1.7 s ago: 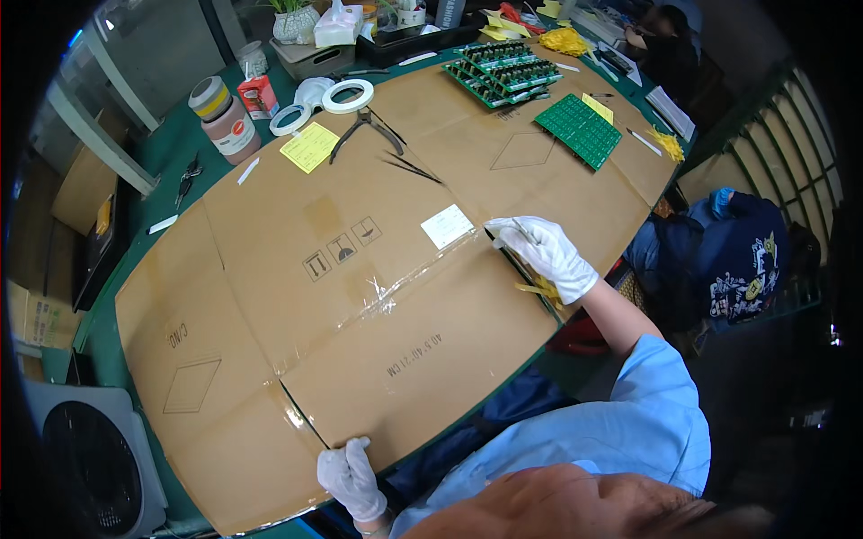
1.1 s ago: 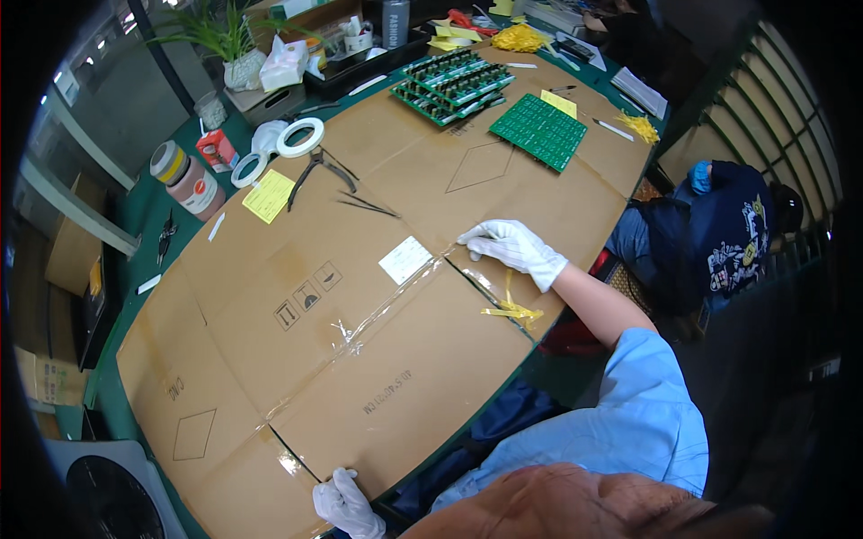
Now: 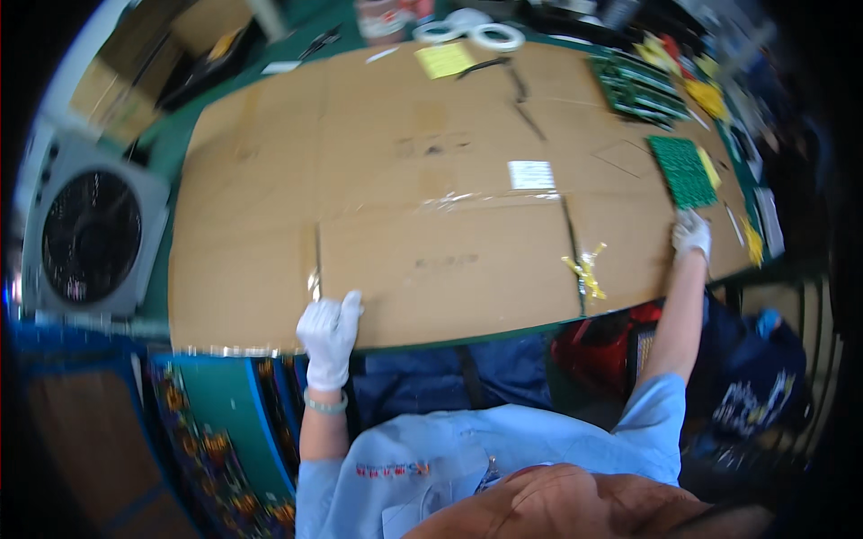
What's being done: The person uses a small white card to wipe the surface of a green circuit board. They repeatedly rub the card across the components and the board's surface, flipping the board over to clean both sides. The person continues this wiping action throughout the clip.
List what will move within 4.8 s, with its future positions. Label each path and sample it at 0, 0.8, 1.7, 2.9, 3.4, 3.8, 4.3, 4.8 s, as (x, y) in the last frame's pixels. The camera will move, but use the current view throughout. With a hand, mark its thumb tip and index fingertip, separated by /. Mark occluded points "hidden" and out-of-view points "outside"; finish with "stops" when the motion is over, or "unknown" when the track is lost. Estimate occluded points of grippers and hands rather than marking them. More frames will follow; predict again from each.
green circuit board panel: (681, 171) (680, 155) (368, 189) (386, 202) (391, 201) stops
small flat blade with white handle: hidden hidden (422, 248) (517, 164) stops
left hand: (353, 300)/(348, 319) (362, 300)/(355, 315) (291, 221)/(326, 184) (281, 201)/(323, 176) (274, 188)/(331, 160) (271, 187)/(327, 163) (274, 188)/(331, 165) (275, 192)/(333, 170)
right hand: (690, 206)/(682, 209) (707, 197)/(704, 199) (385, 282)/(390, 237) (481, 179)/(465, 166) stops

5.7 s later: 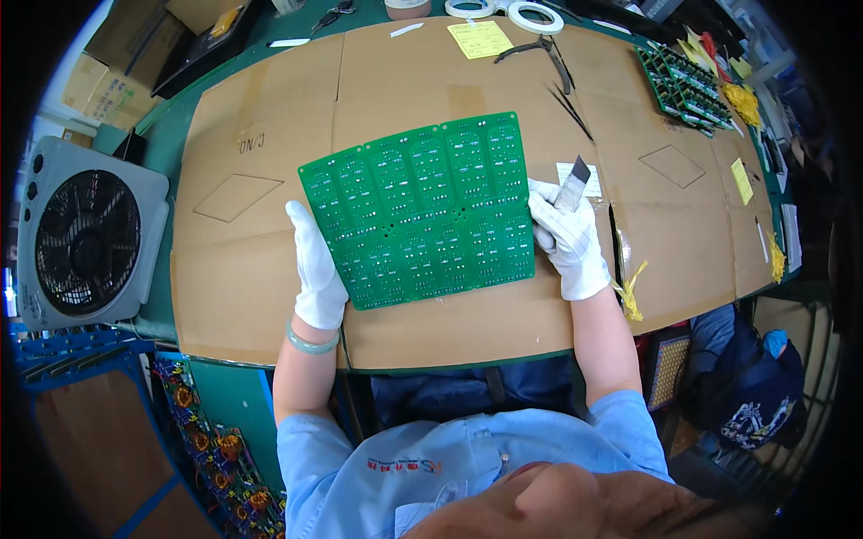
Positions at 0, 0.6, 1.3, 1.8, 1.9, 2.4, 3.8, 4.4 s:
green circuit board panel: (423, 216) (424, 213) (434, 212) (443, 210) (443, 211) (447, 198) (451, 218) (454, 218)
small flat blade with white handle: (573, 186) (570, 184) (573, 173) (566, 170) (566, 170) (588, 176) (578, 158) (571, 172)
left hand: (289, 200)/(346, 172) (289, 201)/(349, 174) (317, 198)/(367, 176) (327, 193)/(376, 175) (326, 192)/(375, 175) (349, 224)/(362, 177) (368, 192)/(362, 171) (371, 183)/(368, 157)
right hand: (530, 194)/(512, 180) (527, 192)/(511, 180) (542, 187)/(524, 179) (534, 189)/(523, 180) (533, 188)/(523, 179) (544, 181)/(542, 168) (547, 174)/(542, 153) (542, 182)/(539, 160)

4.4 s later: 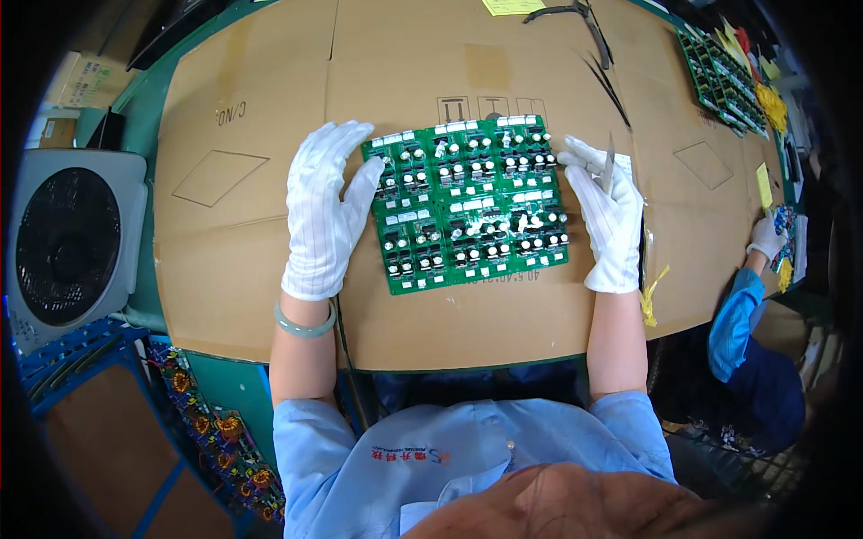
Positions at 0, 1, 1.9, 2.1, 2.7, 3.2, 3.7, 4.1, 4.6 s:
small flat blade with white handle: (608, 164) (527, 244) (526, 236) (547, 218) (513, 233) (539, 223) (633, 157) (623, 155) (644, 165)
left hand: (371, 162)/(367, 131) (465, 256)/(457, 239) (455, 249)/(457, 241) (450, 248)/(458, 242) (429, 203)/(429, 195) (363, 173)/(362, 158) (372, 169)/(372, 162) (353, 164)/(368, 168) (350, 168)/(354, 158)
right hand: (574, 171)/(572, 143) (521, 244)/(514, 219) (517, 232)/(514, 221) (520, 220)/(528, 212) (502, 239)/(506, 213) (518, 222)/(521, 211) (599, 160)/(587, 136) (597, 162)/(578, 140) (605, 170)/(596, 140)

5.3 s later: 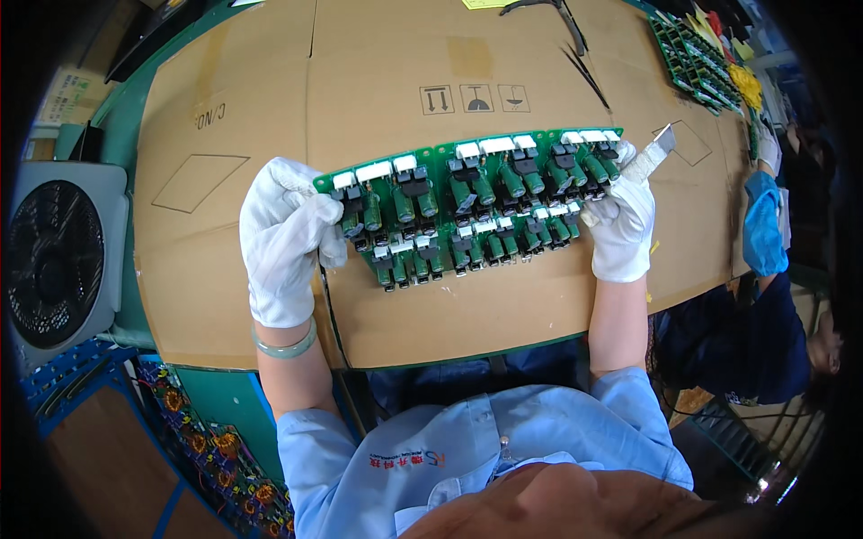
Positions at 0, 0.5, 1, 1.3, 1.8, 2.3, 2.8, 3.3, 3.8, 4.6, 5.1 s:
green circuit board panel: (469, 209) (468, 200) (459, 191) (456, 188) (459, 189) (457, 187) (453, 187) (457, 190) (458, 197) (464, 189) (472, 192)
small flat blade with white handle: (651, 155) (648, 153) (641, 147) (639, 146) (639, 146) (627, 140) (625, 139) (627, 138) (617, 133) (636, 141) (640, 143)
left hand: (328, 193)/(312, 197) (324, 193)/(309, 193) (320, 173)/(308, 174) (323, 166)/(309, 173) (320, 159)/(321, 164) (327, 155)/(334, 155) (323, 157)/(331, 154) (320, 162)/(329, 160) (319, 159)/(331, 159) (336, 161)/(331, 164) (400, 199)/(340, 159)
right hand: (611, 176)/(612, 150) (606, 172)/(601, 146) (602, 161)/(590, 133) (601, 159)/(587, 131) (598, 153)/(585, 126) (595, 146)/(575, 121) (591, 146)/(572, 124) (596, 144)/(577, 123) (584, 146)/(563, 127) (606, 146)/(584, 123) (610, 146)/(590, 122)

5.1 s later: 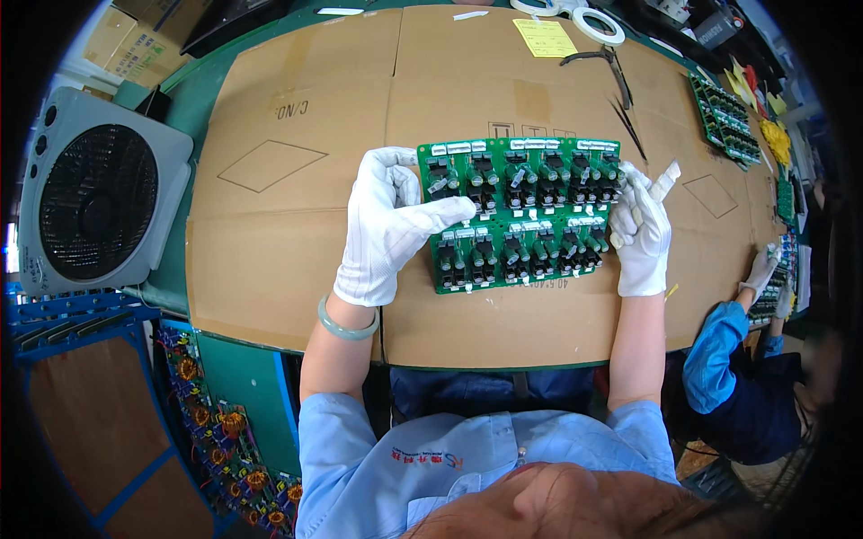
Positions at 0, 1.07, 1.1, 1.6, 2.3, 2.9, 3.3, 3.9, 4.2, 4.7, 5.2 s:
green circuit board panel: (520, 216) (520, 213) (520, 212) (508, 208) (508, 208) (509, 208) (513, 208) (509, 207) (496, 235) (493, 224) (495, 196)
small flat blade with white handle: (665, 183) (657, 180) (656, 179) (637, 178) (630, 178) (635, 178) (636, 180) (641, 187) (628, 200) (615, 195) (669, 187)
left hand: (468, 202)/(421, 163) (470, 203)/(420, 162) (469, 202)/(419, 162) (458, 181)/(417, 160) (449, 180)/(411, 157) (453, 179)/(411, 158) (451, 177)/(413, 160) (338, 136)/(411, 150) (361, 157)/(494, 182) (428, 203)/(471, 178) (403, 176)/(441, 156)
right hand: (640, 185)/(624, 164) (630, 181)/(612, 163) (630, 181)/(612, 164) (607, 185)/(597, 175) (603, 186)/(592, 181) (606, 187)/(594, 182) (604, 188)/(595, 180) (596, 196)/(598, 177) (578, 206)/(581, 180) (582, 191)/(578, 158) (648, 177)/(624, 161)

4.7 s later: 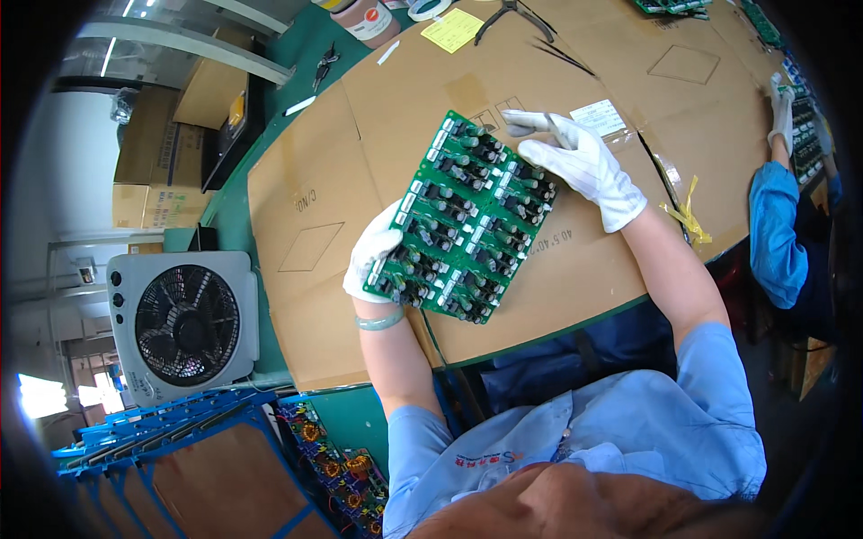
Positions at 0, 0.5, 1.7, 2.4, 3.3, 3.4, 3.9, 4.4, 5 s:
green circuit board panel: (462, 220) (466, 194) (491, 184) (498, 214) (498, 221) stops
small flat blade with white handle: (561, 132) (614, 89) (606, 97) (576, 99) (576, 102) (578, 100) (581, 104) (586, 106) (587, 108)
left hand: (395, 232)/(433, 193) (385, 218)/(407, 188) (366, 199)/(396, 179) (391, 200)/(408, 191) (383, 190)/(406, 196) (382, 192)/(403, 190) (386, 199)/(410, 181) (392, 196)/(411, 183) (359, 196)/(408, 188)
right hand: (524, 149)/(513, 122) (583, 95)/(561, 95) (579, 142)/(571, 105) (568, 139)/(553, 122) (555, 124)/(548, 125) stops

